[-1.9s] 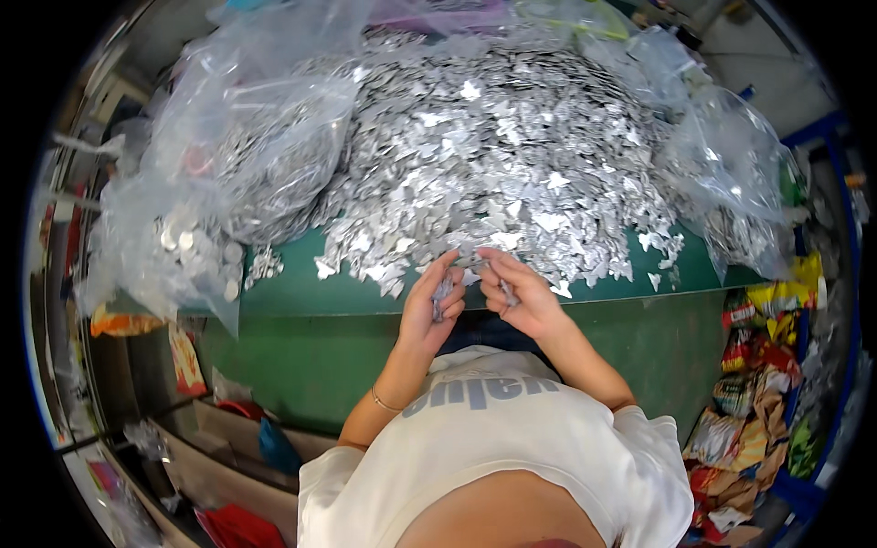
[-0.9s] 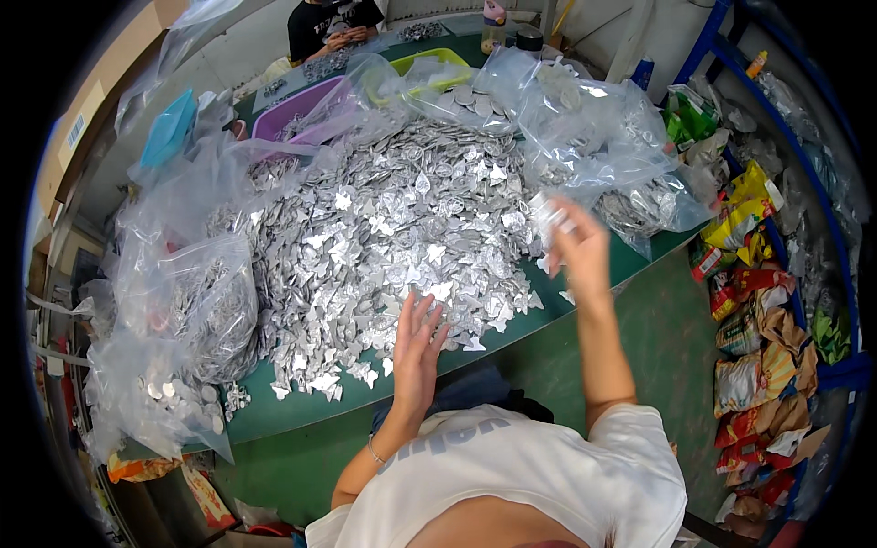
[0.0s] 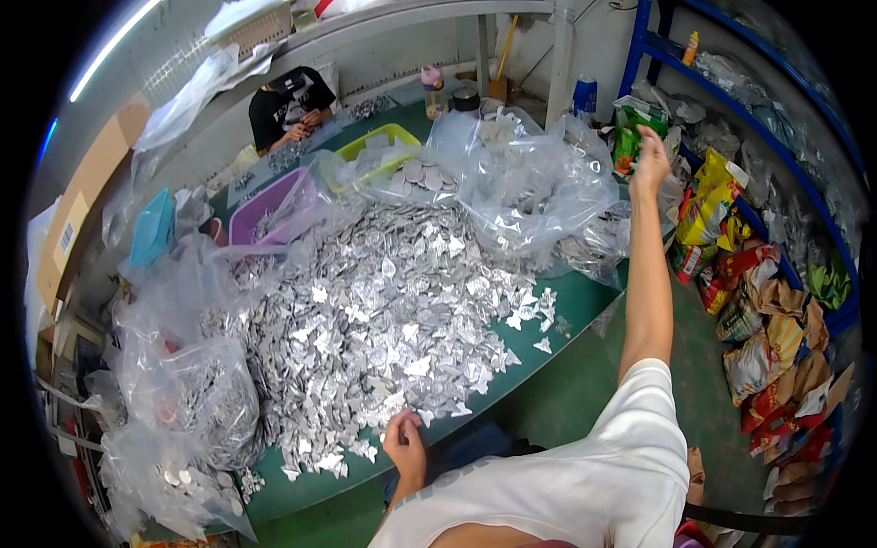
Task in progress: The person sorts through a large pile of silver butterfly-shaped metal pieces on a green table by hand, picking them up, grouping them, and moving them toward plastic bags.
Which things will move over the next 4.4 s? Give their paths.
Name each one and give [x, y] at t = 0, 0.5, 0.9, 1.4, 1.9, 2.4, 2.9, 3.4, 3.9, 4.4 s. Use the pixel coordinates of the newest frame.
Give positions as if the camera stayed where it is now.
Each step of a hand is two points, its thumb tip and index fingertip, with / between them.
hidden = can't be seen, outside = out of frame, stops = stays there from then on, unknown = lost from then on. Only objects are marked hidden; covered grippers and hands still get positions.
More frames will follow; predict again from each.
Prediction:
left hand: [409, 422]/[408, 412] [409, 425]/[413, 419] [442, 416]/[417, 384] [433, 404]/[412, 377] [430, 403]/[411, 377] [428, 404]/[411, 378] [429, 403]/[411, 379] [429, 402]/[411, 378] [419, 400]/[407, 379] [414, 398]/[402, 382]
right hand: [650, 138]/[647, 127] [629, 140]/[625, 132] [529, 319]/[542, 294] [437, 364]/[439, 346] [455, 321]/[478, 296] [443, 348]/[449, 323] [478, 313]/[489, 294] [448, 330]/[458, 307] [411, 376]/[403, 363] [455, 312]/[446, 302]

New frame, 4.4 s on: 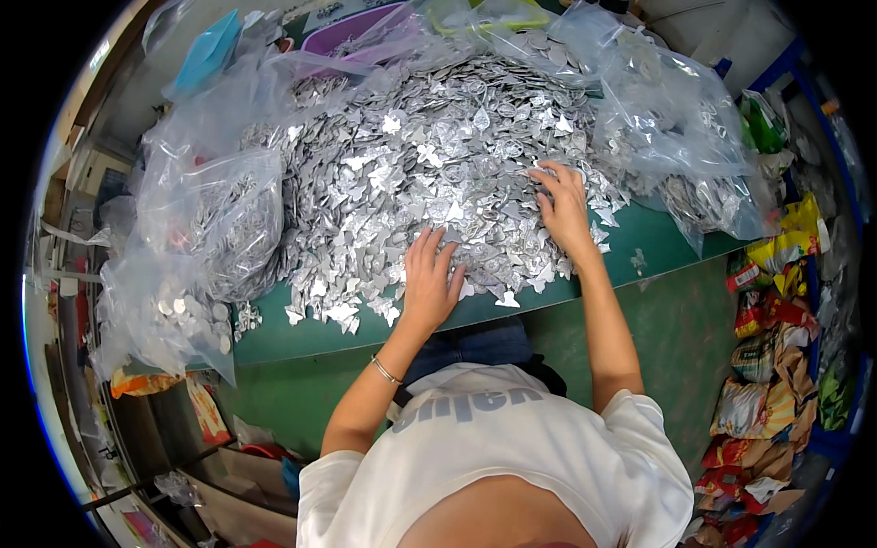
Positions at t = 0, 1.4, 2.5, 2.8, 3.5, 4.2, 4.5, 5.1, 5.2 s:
handful of small silver metal pieces: hidden hidden hidden hidden [460, 277] [486, 290] [467, 306] [436, 326] [428, 335]
left hand: [460, 268]/[454, 245] [461, 268]/[454, 245] [492, 224]/[495, 213] [483, 224]/[490, 214] [454, 245]/[480, 259] [471, 261]/[508, 265] [468, 275]/[489, 273] [438, 296]/[454, 293] [432, 301]/[445, 296]
right hand: [540, 193]/[534, 179] [551, 183]/[541, 178] [560, 218]/[557, 215] [601, 205]/[590, 198] [568, 234]/[581, 231] [512, 264]/[510, 261] [501, 254]/[504, 244] [450, 263]/[448, 243] [458, 251]/[455, 239]

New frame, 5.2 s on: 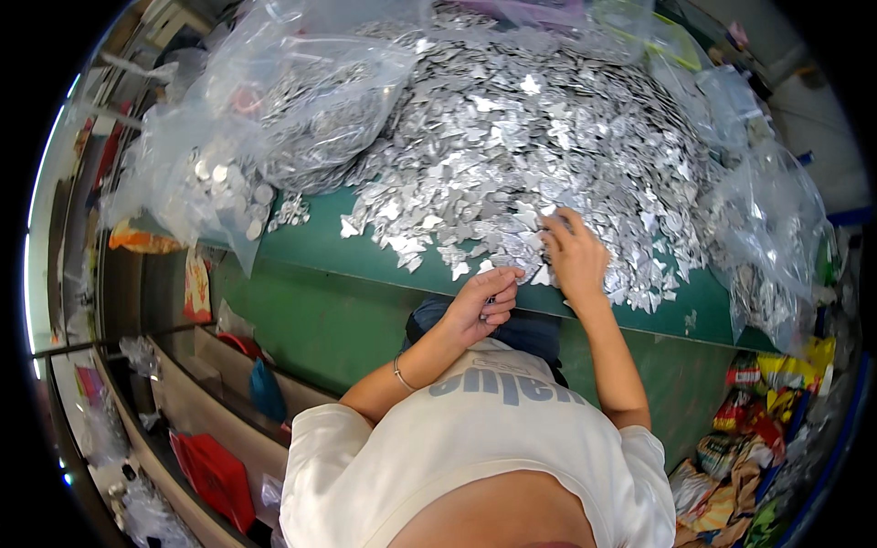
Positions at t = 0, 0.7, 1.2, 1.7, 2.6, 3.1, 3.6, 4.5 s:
handful of small silver metal pieces: [488, 306] hidden hidden [372, 263] [391, 255] [395, 257] [400, 259] [404, 262]
left hand: [507, 274]/[521, 275] [401, 254]/[388, 239] [395, 247]/[385, 233] [372, 239]/[384, 229] [361, 228]/[392, 210] [377, 229]/[394, 214] [387, 232]/[401, 218] [401, 241]/[407, 229]
right hand: [546, 237]/[549, 224] [449, 244]/[440, 222] [442, 237]/[436, 226] [392, 210]/[390, 193] [395, 233]/[391, 221] [429, 168]/[421, 161] [424, 184]/[427, 174] [454, 186]/[447, 169]

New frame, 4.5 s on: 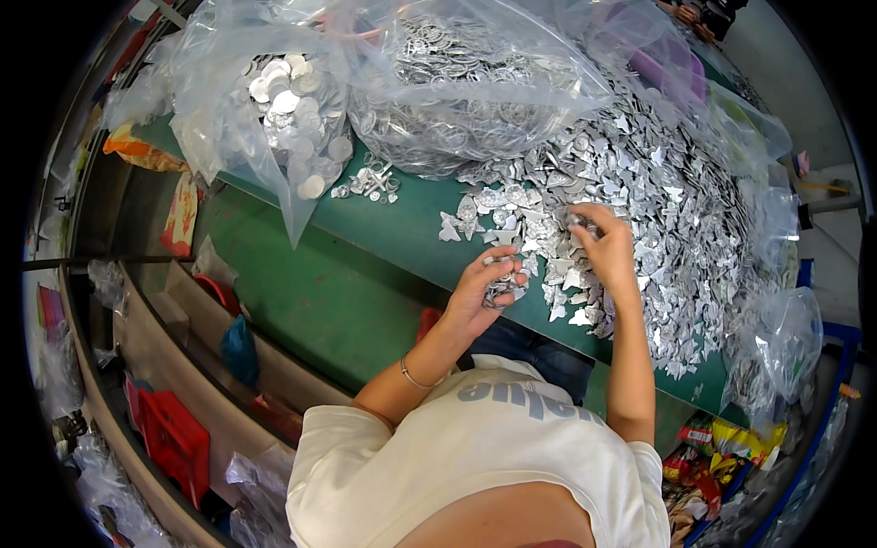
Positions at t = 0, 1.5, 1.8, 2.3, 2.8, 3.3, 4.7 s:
handful of small silver metal pieces: [502, 285] [504, 292] [504, 293] [502, 295] [506, 297] [503, 295] [557, 321]
handful of silver metal pieces: [586, 226] [610, 245] [619, 235] [623, 232] [609, 226] [598, 207] [782, 369]
left hand: [507, 264]/[512, 250] [512, 263]/[515, 258] [512, 265]/[514, 260] [509, 266]/[511, 261] [514, 268]/[516, 263] [512, 265]/[516, 261] [574, 293]/[570, 292]
right hand: [573, 225]/[573, 207] [639, 221]/[610, 209] [599, 228]/[603, 211] [633, 209]/[626, 222] [589, 214]/[594, 209] [579, 206]/[589, 206] [793, 370]/[791, 369]

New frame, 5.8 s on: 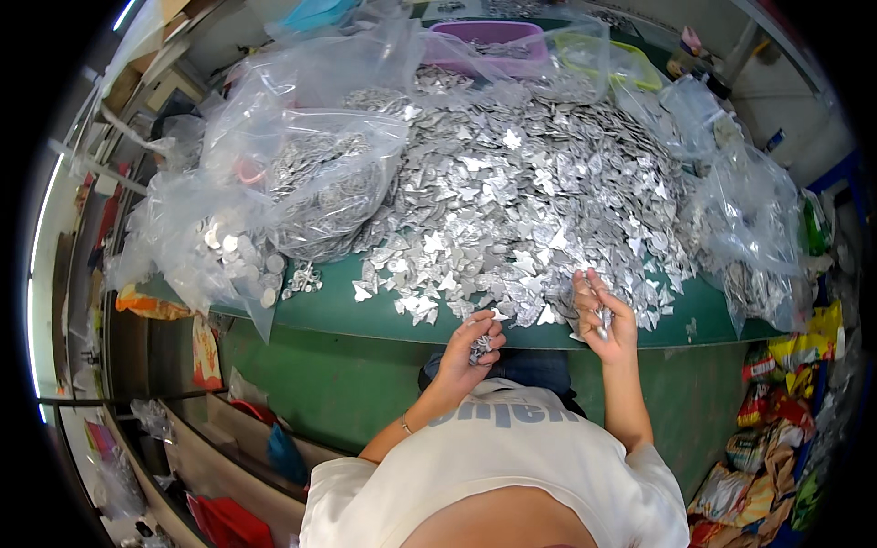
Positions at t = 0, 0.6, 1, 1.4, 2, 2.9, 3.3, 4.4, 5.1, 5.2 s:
handful of small silver metal pieces: [480, 348] [487, 353] [491, 353] [458, 347] [446, 337] [475, 342] [497, 347] [484, 344] [469, 330] [476, 328]
handful of silver metal pieces: [602, 319] [541, 298] [526, 312] hidden hidden [766, 327] [728, 307] [534, 234] [519, 303] [520, 298]
left hand: [486, 322]/[489, 313] [501, 336]/[510, 329] [508, 343]/[522, 331] [470, 329]/[478, 321] [455, 323]/[464, 315] [483, 319]/[488, 311] [508, 321]/[512, 313] [487, 317]/[496, 312] [454, 298]/[477, 289] [465, 301]/[483, 291]
right hand: [602, 288]/[585, 269] [558, 271]/[531, 266] [519, 271]/[503, 271] [453, 240]/[453, 221] [445, 226]/[448, 224] [786, 318]/[776, 313] [811, 246]/[806, 243] [507, 230]/[504, 216] [503, 284]/[498, 282] [495, 298]/[491, 294]

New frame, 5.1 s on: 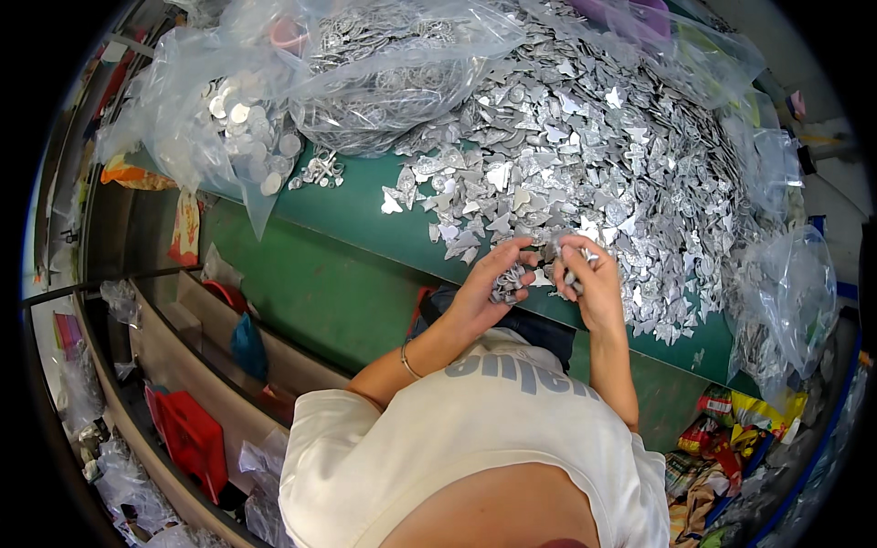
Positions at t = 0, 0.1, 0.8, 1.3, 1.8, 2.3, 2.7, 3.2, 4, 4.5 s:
handful of small silver metal pieces: [508, 284] [517, 285] [502, 269] [489, 198] outside hidden hidden hidden hidden hidden
handful of silver metal pieces: [573, 275] [576, 271] [588, 289] [580, 292] [583, 295] [618, 274] [616, 281] [611, 289] [650, 131] [655, 53]
left hand: [505, 244]/[529, 240] [517, 252]/[535, 245] [511, 240]/[513, 225] [499, 157]/[496, 143] outside outside [590, 293]/[627, 279] [606, 304]/[631, 274] [479, 241]/[482, 215] [474, 240]/[478, 220]
right hand: [563, 248]/[556, 243] [549, 260]/[545, 253] [600, 250]/[594, 258] [594, 258]/[575, 262] [591, 266]/[579, 258] [651, 265]/[630, 244] [647, 272]/[634, 252] [630, 274]/[621, 267] [664, 285]/[655, 263] [675, 37]/[658, 30]

